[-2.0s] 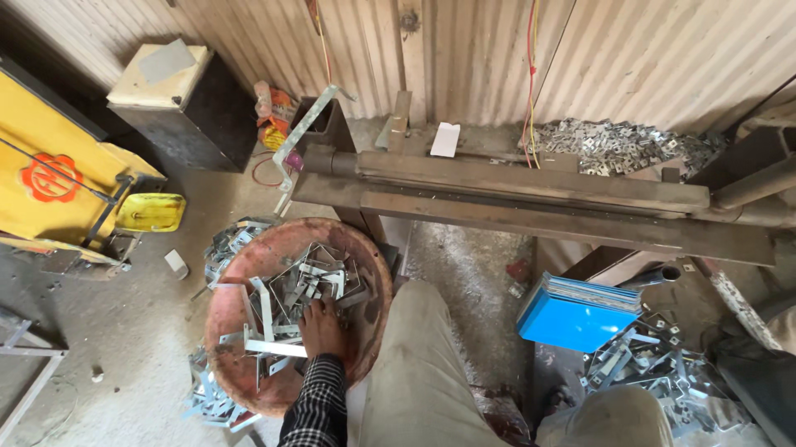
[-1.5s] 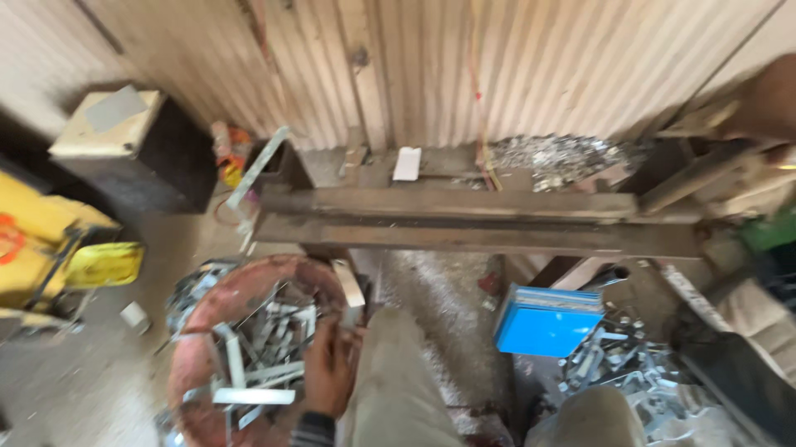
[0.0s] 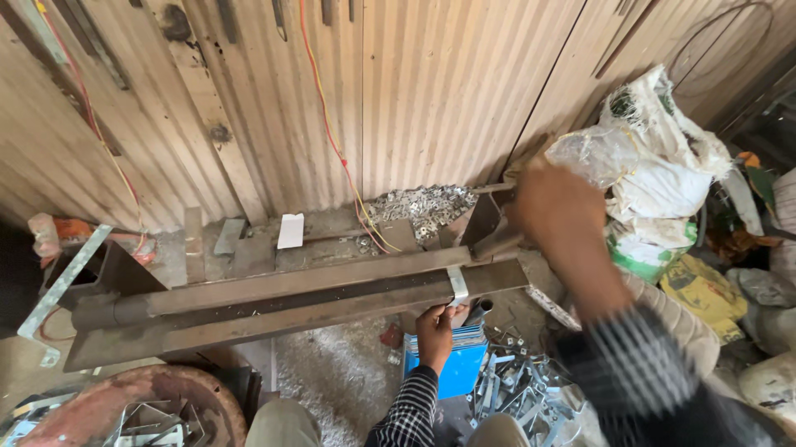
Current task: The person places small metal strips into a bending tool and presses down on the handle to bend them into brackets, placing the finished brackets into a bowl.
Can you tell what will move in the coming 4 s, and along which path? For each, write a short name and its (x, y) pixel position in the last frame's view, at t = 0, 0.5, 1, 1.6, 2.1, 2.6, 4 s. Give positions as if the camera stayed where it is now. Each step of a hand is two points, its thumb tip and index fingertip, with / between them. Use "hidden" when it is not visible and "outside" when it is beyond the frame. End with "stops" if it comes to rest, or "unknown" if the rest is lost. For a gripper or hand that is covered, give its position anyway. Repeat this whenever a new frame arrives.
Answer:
steel pipe lever handle of the bending tool: (504, 236) (505, 308) (503, 226) (509, 222) (506, 222) (507, 223) (503, 232)
small galvanized metal strip: (458, 286) (459, 308) (477, 280) (472, 291) (462, 281) (462, 281) (492, 362)
left hand: (453, 307)/(459, 306) (491, 358)/(494, 350) (519, 341)/(526, 343) (472, 318)/(479, 313) (458, 304)/(458, 299) (458, 300)/(456, 294) (495, 376)/(499, 372)
right hand: (510, 211)/(536, 190) (521, 333)/(535, 355) (518, 203)/(535, 200) (528, 189)/(537, 179) (527, 187)/(539, 175) (524, 185)/(537, 173) (525, 201)/(535, 191)

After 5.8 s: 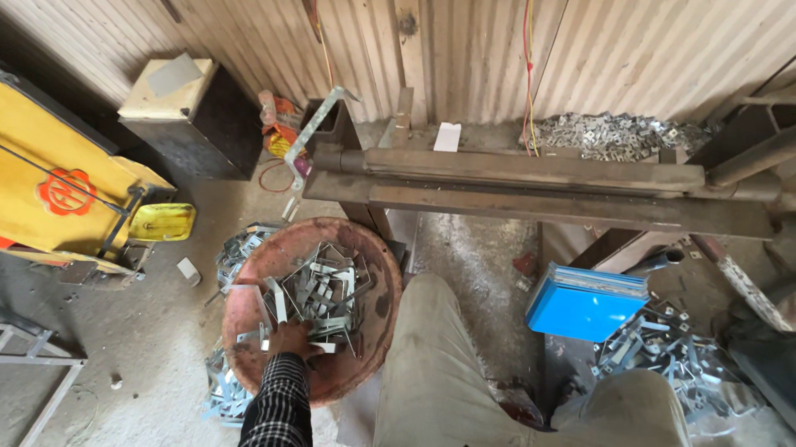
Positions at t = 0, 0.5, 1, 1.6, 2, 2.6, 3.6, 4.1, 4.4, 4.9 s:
steel pipe lever handle of the bending tool: hidden hidden (761, 161) (762, 156) (771, 152) (776, 159) (744, 244) (759, 167) (761, 166) (779, 168)
small galvanized metal strip: hidden hidden (389, 264) (646, 236) (639, 240) (636, 233) (632, 231) outside (653, 243) (635, 235)
left hand: (319, 349)/(312, 329) (305, 314)/(303, 303) (400, 277)/(404, 269) (633, 271)/(641, 278) (626, 269)/(632, 274) (624, 258)/(631, 260) (608, 280)/(604, 276) (760, 279)/(772, 269) (643, 279)/(653, 281) (622, 259)/(634, 264)

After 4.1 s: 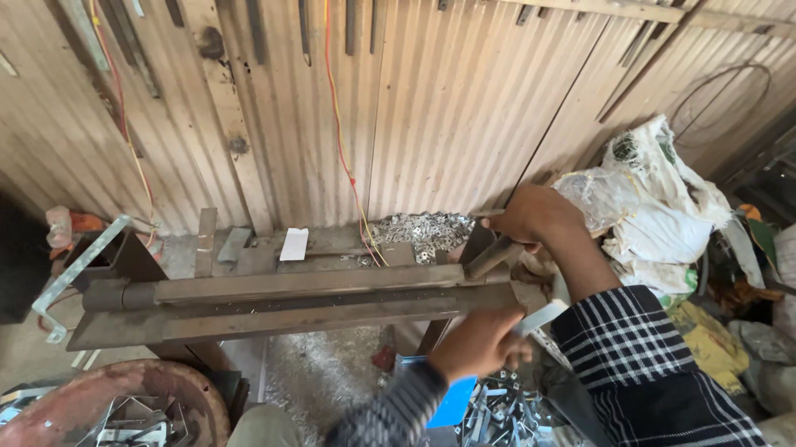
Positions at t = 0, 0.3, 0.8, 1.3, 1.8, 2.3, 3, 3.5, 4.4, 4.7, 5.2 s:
steel pipe lever handle of the bending tool: (494, 253) (494, 253) (499, 255) (500, 293) (491, 323) (496, 262) (503, 253) (498, 247) (501, 245) (485, 249) (485, 251)
small galvanized metal strip: (537, 319) (460, 316) (452, 309) (449, 311) (449, 330) (479, 361) hidden hidden hidden hidden hidden
small galvanized metal strip: hidden hidden hidden hidden hidden hidden hidden hidden outside (369, 361) (449, 319)
left hand: (519, 336)/(524, 326) (460, 349)/(467, 349) (447, 332)/(457, 335) (448, 333)/(453, 336) (447, 353)/(444, 351) (480, 397)/(483, 391) (438, 426)/(428, 405) outside outside (360, 410)/(359, 406) (442, 350)/(441, 345)
right hand: (486, 225)/(516, 234) (484, 222)/(516, 235) (479, 214)/(516, 228) (508, 302)/(529, 306) (501, 352)/(516, 357) (498, 246)/(529, 236) (515, 230)/(535, 218) (484, 202)/(508, 192) (472, 215)/(499, 206) (462, 226)/(487, 214) (464, 235)/(491, 229)

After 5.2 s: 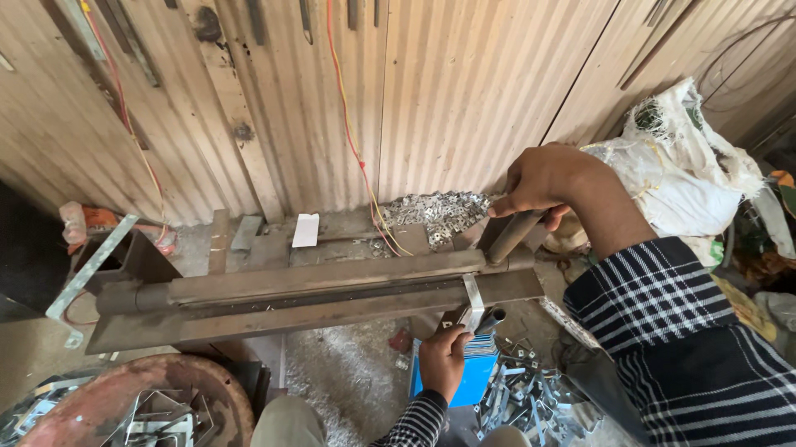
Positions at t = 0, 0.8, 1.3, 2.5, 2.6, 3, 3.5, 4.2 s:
steel pipe lever handle of the bending tool: (515, 232) (528, 285) (518, 308) (515, 238) (518, 238) (519, 248) (517, 310) (522, 246)
small galvanized metal strip: (473, 302) (472, 306) (477, 298) (468, 298) (470, 295) (470, 293) (472, 320) (490, 334)
left hand: (467, 333)/(465, 328) (465, 332)/(461, 325) (466, 347)/(471, 339) (467, 326)/(474, 320) (465, 321)/(472, 314) (467, 314)/(474, 313) (466, 336)/(465, 335) (497, 370)/(497, 359)
right hand: (493, 216)/(521, 209) (536, 309)/(539, 299) (525, 347)/(532, 329) (520, 222)/(534, 216) (520, 222)/(532, 214) (525, 240)/(536, 222) (523, 347)/(531, 338) (525, 232)/(534, 215)

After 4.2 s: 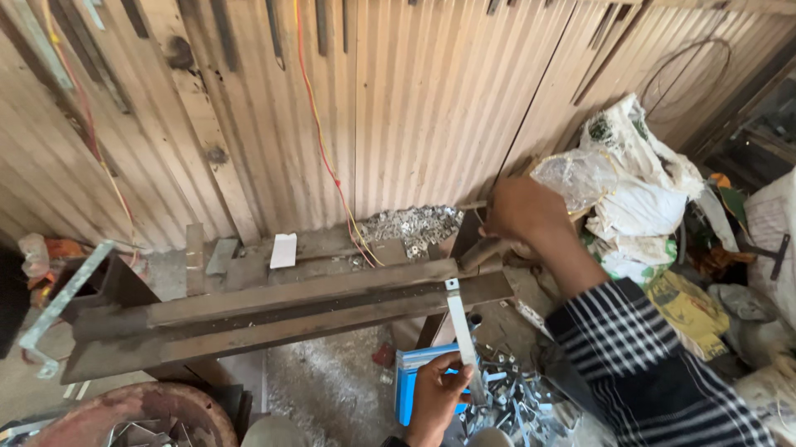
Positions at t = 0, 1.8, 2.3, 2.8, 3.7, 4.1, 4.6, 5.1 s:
steel pipe lever handle of the bending tool: (485, 250) hidden hidden hidden (475, 239) (476, 236) (480, 237) (487, 289)
small galvanized metal strip: hidden outside outside outside (450, 310) (442, 305) (442, 302) (444, 313)
left hand: (473, 371)/(473, 361) outside outside outside (442, 344)/(439, 350) (438, 333)/(441, 332) (438, 325)/(441, 324) (442, 351)/(442, 340)

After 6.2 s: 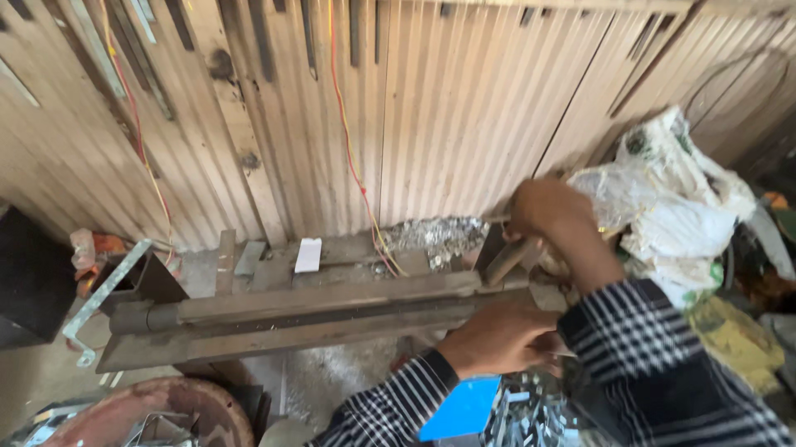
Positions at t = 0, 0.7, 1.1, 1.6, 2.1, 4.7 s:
steel pipe lever handle of the bending tool: (507, 258) (507, 267) (508, 267) (513, 325) (509, 317) (522, 255)
small galvanized metal strip: hidden (469, 330) (467, 321) (465, 338) (465, 351) hidden
left hand: (542, 362)/(552, 342) (466, 359)/(470, 367) (465, 341)/(470, 344) (460, 360)/(458, 356) (464, 375)/(462, 375) outside
right hand: (507, 243)/(522, 227) (511, 241)/(527, 221) (510, 244)/(526, 222) (520, 345)/(534, 348) (519, 341)/(535, 345) unknown

